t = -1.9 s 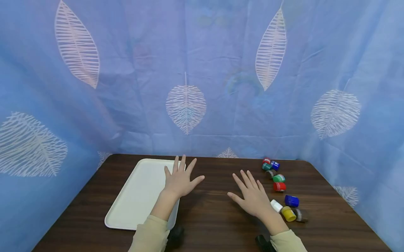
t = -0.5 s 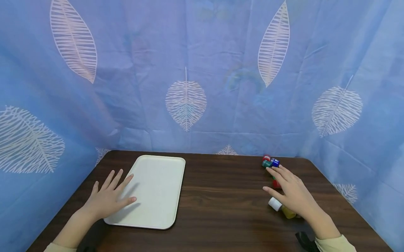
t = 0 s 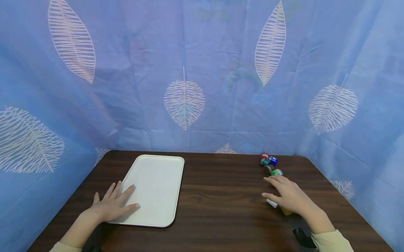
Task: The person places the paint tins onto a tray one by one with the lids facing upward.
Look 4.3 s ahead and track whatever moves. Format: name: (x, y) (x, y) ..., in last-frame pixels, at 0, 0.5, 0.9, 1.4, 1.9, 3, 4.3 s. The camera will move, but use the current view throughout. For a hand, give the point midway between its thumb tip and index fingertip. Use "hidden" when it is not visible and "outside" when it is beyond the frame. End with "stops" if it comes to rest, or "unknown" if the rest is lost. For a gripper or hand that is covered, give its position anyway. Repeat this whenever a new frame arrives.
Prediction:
white paint tin: (272, 203) (273, 200) (272, 199) (253, 186) (217, 178) (164, 165) (146, 160)
right hand: (267, 187) (274, 200) (272, 201) (253, 186) (219, 178) (167, 166) (149, 161)

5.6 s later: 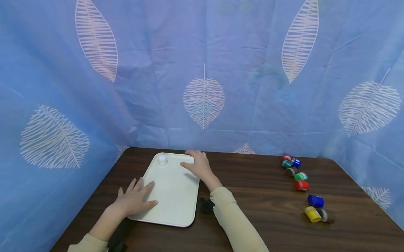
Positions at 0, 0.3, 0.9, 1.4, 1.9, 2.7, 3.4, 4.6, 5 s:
yellow paint tin: (312, 214) (312, 214) (312, 214) (312, 214) (312, 215) (312, 215) (309, 213) (261, 176) (228, 166)
right hand: (187, 157) (201, 157) (231, 163) (259, 174) (285, 185) (313, 207) (307, 214) (265, 178) (231, 167)

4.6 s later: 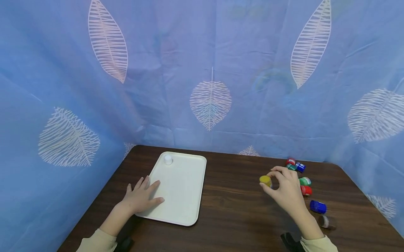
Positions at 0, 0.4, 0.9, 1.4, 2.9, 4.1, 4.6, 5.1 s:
yellow paint tin: (266, 181) (233, 170) (203, 159) (188, 153) (184, 161) stops
right hand: (269, 183) (236, 171) (207, 160) (191, 153) (188, 160) (208, 159) (224, 169) (244, 181)

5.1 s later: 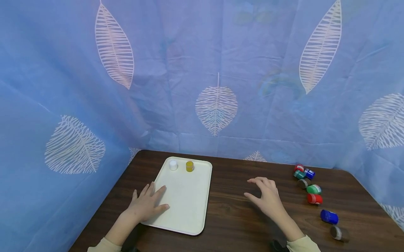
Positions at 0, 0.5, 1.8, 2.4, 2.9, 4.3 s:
brown paint tin: (340, 233) (340, 233) (340, 233) (340, 233) (342, 232) (312, 220)
right hand: (251, 188) (266, 196) (309, 211) (332, 223) (335, 234) (309, 219)

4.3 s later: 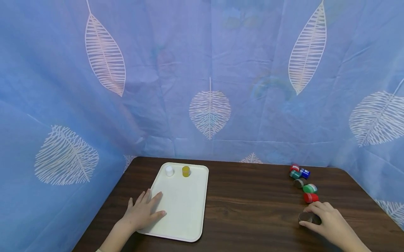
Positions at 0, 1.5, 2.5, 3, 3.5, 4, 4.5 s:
brown paint tin: (308, 219) (248, 189) (220, 176) (211, 169) (207, 172) (205, 172) (203, 173)
right hand: (306, 219) (248, 191) (221, 177) (212, 169) (208, 171) stops

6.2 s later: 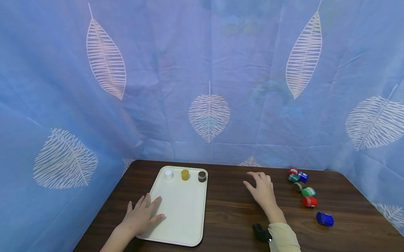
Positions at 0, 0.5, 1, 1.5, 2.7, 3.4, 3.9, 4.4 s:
blue paint tin: (325, 219) (325, 219) (325, 219) (325, 219) (320, 217) (293, 209) (271, 205) (248, 199)
right hand: (250, 177) (268, 183) (295, 193) (323, 204) (318, 212) (292, 206) (270, 204) (247, 199)

